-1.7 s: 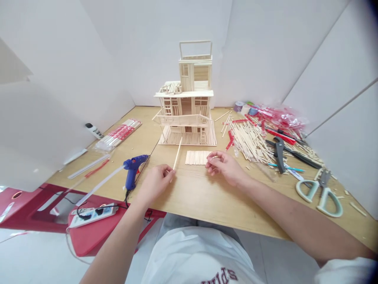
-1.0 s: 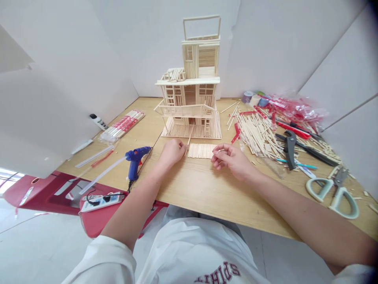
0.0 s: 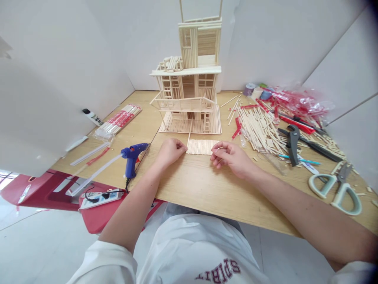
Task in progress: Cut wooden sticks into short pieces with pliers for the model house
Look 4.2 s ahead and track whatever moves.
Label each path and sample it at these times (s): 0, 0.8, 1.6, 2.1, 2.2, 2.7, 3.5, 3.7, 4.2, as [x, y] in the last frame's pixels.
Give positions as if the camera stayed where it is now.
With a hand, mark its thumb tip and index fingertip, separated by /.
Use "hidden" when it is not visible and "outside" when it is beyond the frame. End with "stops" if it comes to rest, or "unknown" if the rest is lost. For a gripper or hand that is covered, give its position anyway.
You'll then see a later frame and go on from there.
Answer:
blue patterned pencil: [302, 160] [302, 160] [281, 166] [265, 170] [251, 158] [201, 130] stops
left hand: [186, 149]/[185, 152] [187, 145]/[183, 150] [185, 147]/[184, 150] [184, 150]/[187, 141] stops
right hand: [210, 151]/[214, 151] [233, 180]/[230, 180] unknown

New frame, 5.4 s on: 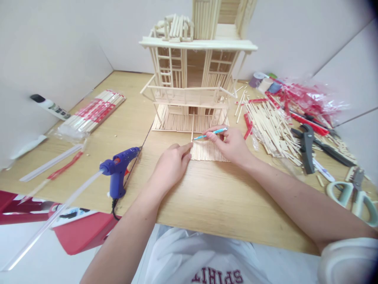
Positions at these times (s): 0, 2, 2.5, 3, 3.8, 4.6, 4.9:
thin wooden stick: [192, 136] [177, 138] [213, 172] [299, 166] [312, 177] stops
blue patterned pencil: [210, 134] [329, 226] stops
black cutting pliers: [308, 146] [308, 146] [323, 141] [309, 216] [309, 211] [310, 211] [305, 209]
left hand: [189, 154]/[193, 145] [178, 150]/[172, 156] [212, 197]/[201, 200] [271, 186]/[258, 186] [287, 183]/[283, 187] stops
right hand: [207, 133]/[204, 135] [314, 158]/[331, 142] [324, 156]/[337, 143] [327, 247]/[293, 224] [327, 237]/[294, 229] [325, 237]/[298, 232] [321, 235]/[288, 224]

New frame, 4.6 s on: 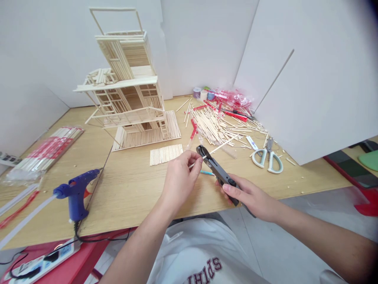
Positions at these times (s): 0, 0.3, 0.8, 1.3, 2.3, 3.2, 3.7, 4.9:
thin wooden stick: [214, 151] [213, 151] [213, 151] [214, 151] [214, 151] [213, 152] hidden [148, 160]
left hand: [201, 160]/[203, 164] [201, 160]/[202, 164] [201, 160]/[202, 164] [202, 160]/[202, 164] [201, 160]/[202, 164] [201, 160]/[203, 163] [201, 161]/[200, 165] [146, 162]/[146, 162]
right hand: [221, 185]/[221, 191] [221, 185]/[217, 189] [221, 185]/[220, 191] [221, 185]/[222, 193] [222, 185]/[220, 192] [221, 181]/[225, 194] [217, 180]/[229, 194] [223, 174]/[222, 184]

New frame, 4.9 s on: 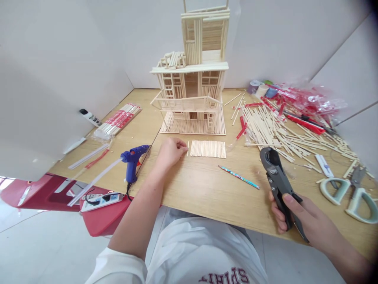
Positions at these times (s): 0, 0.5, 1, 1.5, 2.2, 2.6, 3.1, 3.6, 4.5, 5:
thin wooden stick: [188, 148] [190, 148] [190, 148] [190, 148] [184, 144] [191, 140] [203, 156] [200, 157] [197, 158] [185, 159]
black cutting pliers: [281, 188] [281, 188] [282, 188] [281, 188] [279, 135] [241, 140] [195, 208] [233, 153] [254, 127] [254, 141]
left hand: [186, 149]/[186, 149] [189, 149]/[189, 148] [190, 148]/[189, 148] [190, 148]/[190, 148] [182, 146]/[181, 149] [194, 143]/[191, 142] [213, 157]/[218, 159] unknown
right hand: [280, 193]/[271, 202] [280, 193]/[274, 202] [279, 195]/[274, 203] [279, 193]/[273, 201] [274, 155]/[275, 152] [256, 144]/[249, 140] [213, 186]/[205, 185] [232, 164]/[231, 156] [250, 144]/[251, 145] [251, 151]/[266, 143]

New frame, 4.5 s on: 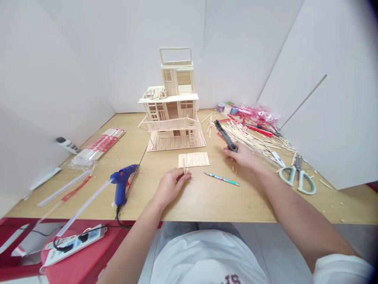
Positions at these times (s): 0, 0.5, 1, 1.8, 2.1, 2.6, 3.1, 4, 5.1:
thin wooden stick: [185, 169] [175, 171] [161, 181] [161, 183] stops
blue patterned pencil: [222, 179] [222, 179] [222, 179] [217, 168] [217, 168] [214, 168] [211, 169] [207, 169] [201, 171]
black cutting pliers: [226, 137] [229, 148] [231, 149] stops
left hand: [189, 175]/[191, 177] [176, 178]/[177, 177] [159, 190]/[160, 187] stops
right hand: [226, 151]/[227, 152] [228, 156]/[237, 149] [225, 157]/[235, 145] [222, 173]/[222, 174] [221, 173]/[221, 174] [218, 174]/[218, 174] [214, 174]/[215, 175] [211, 175]/[211, 176] [205, 175]/[206, 176]

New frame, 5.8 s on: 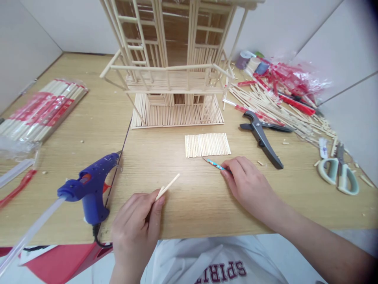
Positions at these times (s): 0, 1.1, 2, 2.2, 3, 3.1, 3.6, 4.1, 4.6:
thin wooden stick: [168, 187] [170, 187] [170, 188] [167, 185] [160, 181] [160, 180] [159, 179] [158, 179] [152, 187]
blue patterned pencil: [220, 167] [211, 168] [204, 170] [199, 175] [299, 184] [314, 185] stops
small flat panel of wooden sticks: [207, 145] [207, 145] [207, 145] [207, 145] [207, 145] [207, 145] [205, 145] [190, 147] [178, 148]
right hand: [223, 171]/[222, 171] [216, 172]/[215, 171] [210, 172]/[209, 171] [207, 177]/[206, 176] [251, 160]/[251, 150] [240, 161]/[239, 146] [227, 156]/[231, 130] [208, 153]/[212, 130] [188, 158]/[195, 128]

